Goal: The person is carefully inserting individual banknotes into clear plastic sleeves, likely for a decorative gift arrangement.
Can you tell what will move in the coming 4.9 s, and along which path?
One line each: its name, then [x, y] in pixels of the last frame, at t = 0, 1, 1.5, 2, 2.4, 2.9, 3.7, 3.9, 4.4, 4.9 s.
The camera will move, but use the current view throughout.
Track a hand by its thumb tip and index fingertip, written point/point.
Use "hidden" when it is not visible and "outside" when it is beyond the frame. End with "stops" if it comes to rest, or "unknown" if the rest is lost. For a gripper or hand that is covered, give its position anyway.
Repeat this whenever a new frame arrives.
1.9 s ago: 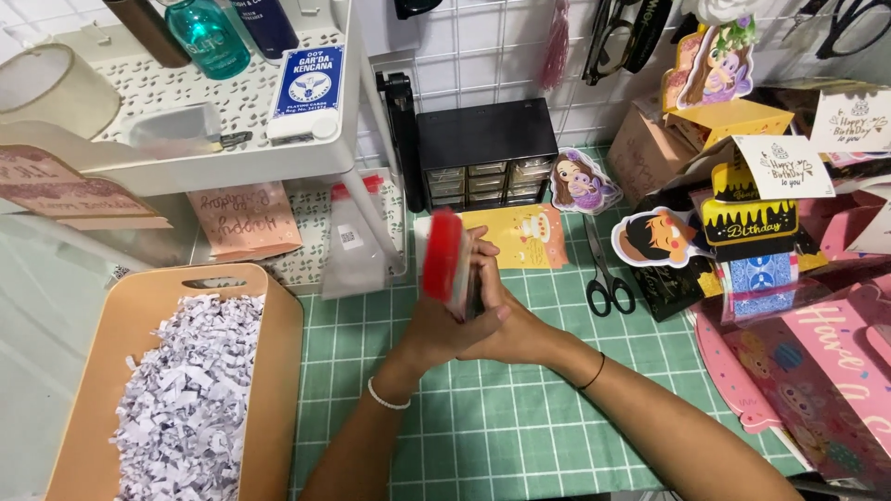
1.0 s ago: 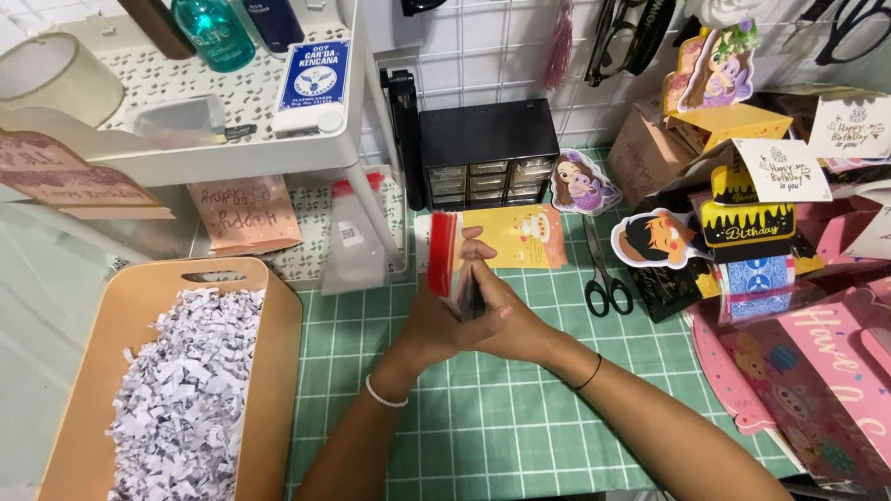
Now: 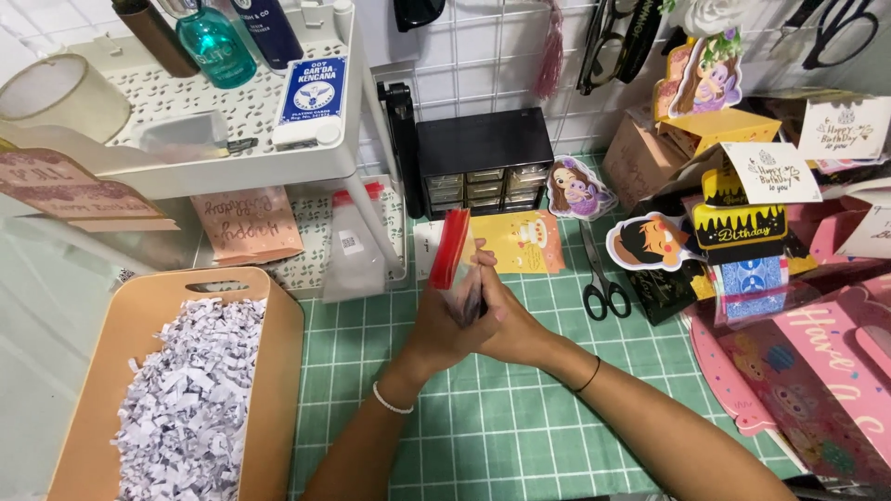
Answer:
stack of pink banknotes in clear sleeves with red strips: [458, 269] [451, 264] [433, 261] [454, 265] [452, 264] [449, 266] [445, 264] [449, 250] [437, 251] [442, 277]
left hand: [508, 316]/[483, 256] [480, 286]/[481, 249] [483, 286]/[480, 257] [484, 291]/[473, 246] [493, 305]/[477, 248] [500, 313]/[477, 252] [498, 321]/[479, 256] [492, 286]/[485, 256] [470, 274]/[466, 241] [473, 295]/[468, 278]
right hand: [447, 332]/[461, 267] [436, 339]/[458, 278] [446, 331]/[449, 262] [438, 336]/[451, 269] [434, 337]/[450, 264] [440, 327]/[454, 264] [449, 317]/[456, 263] [449, 315]/[462, 261] [451, 306]/[474, 246] [426, 338]/[396, 224]

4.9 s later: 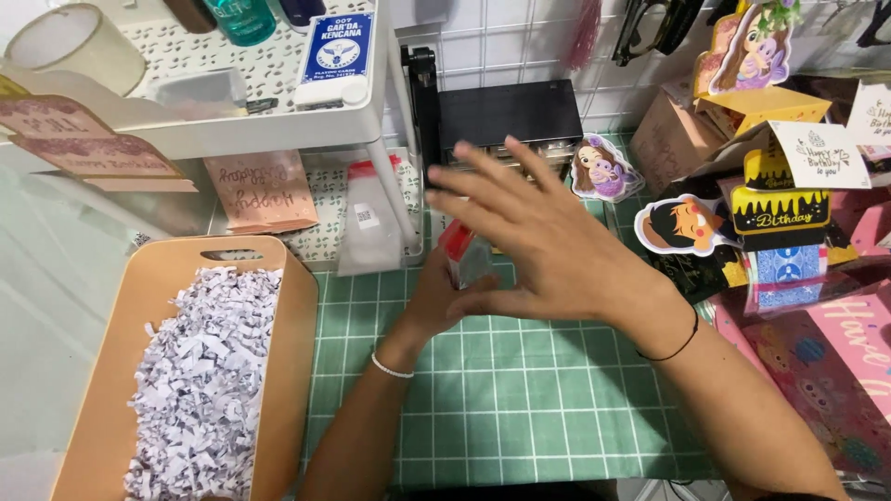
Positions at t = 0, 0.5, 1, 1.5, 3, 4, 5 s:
stack of pink banknotes in clear sleeves with red strips: [465, 256] [457, 253] [458, 250] [457, 229] [483, 224] [519, 222] [490, 210]
left hand: [496, 275]/[491, 258] [486, 266]/[481, 253] [489, 267]/[484, 256] [488, 257]/[486, 228] [491, 248]/[477, 232] [495, 244]/[490, 240] [478, 241]/[469, 243]
right hand: [452, 316]/[427, 197] [440, 319]/[419, 201] [445, 319]/[433, 204] [531, 227]/[532, 184] [462, 300]/[496, 240] [488, 244]/[526, 228] [496, 256]/[507, 233]

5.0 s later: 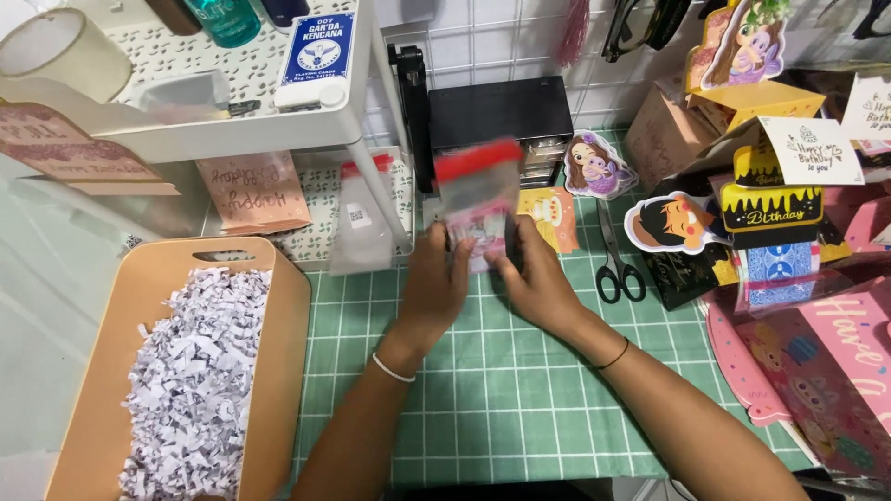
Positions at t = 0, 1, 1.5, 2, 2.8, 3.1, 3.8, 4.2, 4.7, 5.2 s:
stack of pink banknotes in clear sleeves with red strips: [479, 207] [481, 219] [486, 228] [481, 226] [489, 239] [498, 257] [444, 188] [456, 206] [451, 228] [476, 243]
left hand: [466, 239]/[459, 241] [476, 245]/[468, 227] [477, 253]/[466, 232] [484, 245]/[467, 231] [478, 247]/[474, 232] [468, 246]/[479, 234] [504, 244]/[459, 200] [456, 228]/[474, 219] [476, 225]/[482, 216] [476, 226]/[473, 224]
right hand: [485, 253]/[496, 231] [484, 260]/[493, 215] [495, 264]/[497, 232] [494, 258]/[494, 230] [489, 267]/[491, 225] [499, 270]/[489, 253] [490, 261]/[483, 243] [478, 275]/[484, 242] [478, 267]/[513, 239] [497, 245]/[512, 226]

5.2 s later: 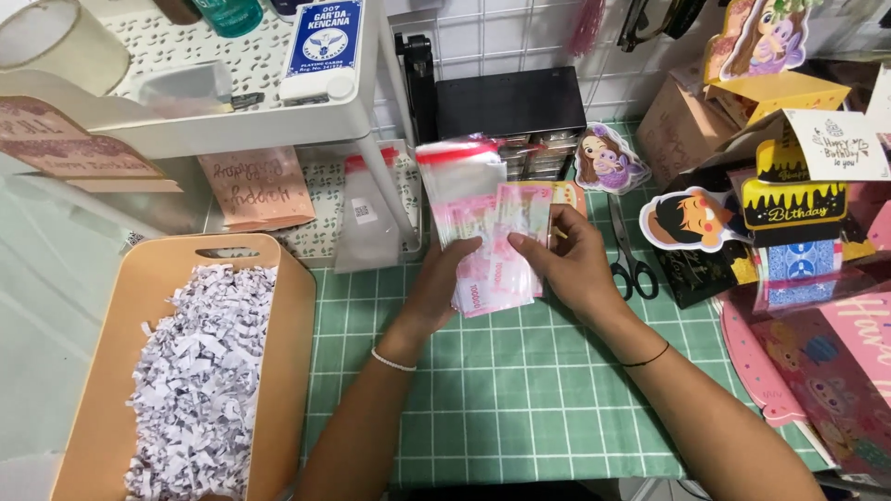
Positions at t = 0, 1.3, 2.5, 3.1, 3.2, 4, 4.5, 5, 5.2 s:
left hand: [489, 222]/[484, 219] [476, 219]/[466, 228] [480, 234]/[462, 223] [500, 227]/[476, 222] [489, 224]/[470, 231] [492, 238]/[471, 216] [475, 232]/[457, 230] [487, 233]/[466, 216] [491, 235]/[464, 221]

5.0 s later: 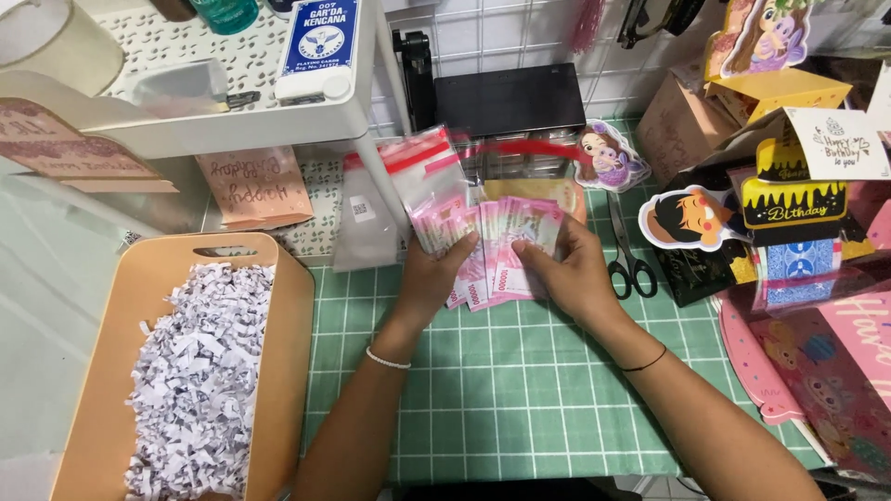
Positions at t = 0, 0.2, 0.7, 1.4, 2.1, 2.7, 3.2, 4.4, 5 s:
right hand: [507, 243]/[520, 229] [508, 247]/[519, 217] [525, 237]/[540, 221] [519, 243]/[531, 216] [514, 243]/[527, 218] [528, 236]/[539, 213] [509, 247]/[524, 214] [517, 246]/[531, 217] [510, 255]/[523, 221]

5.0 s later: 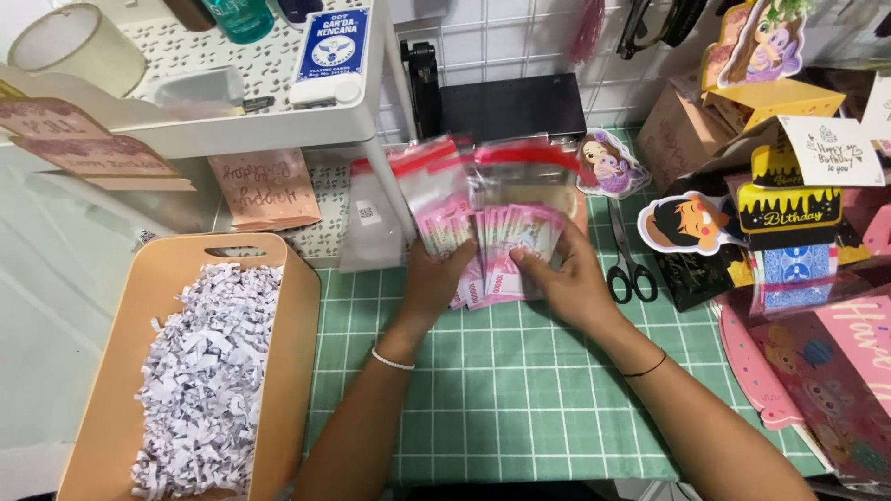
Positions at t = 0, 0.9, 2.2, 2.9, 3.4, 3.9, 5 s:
left hand: [478, 243]/[473, 234] [488, 234]/[471, 233] [488, 236]/[464, 217] [490, 237]/[464, 235] stops
right hand: [510, 259]/[523, 225] [505, 252]/[516, 234] [520, 250]/[533, 229] [512, 252]/[522, 229] [522, 247]/[538, 212] [510, 252]/[518, 228] [516, 244]/[523, 227]

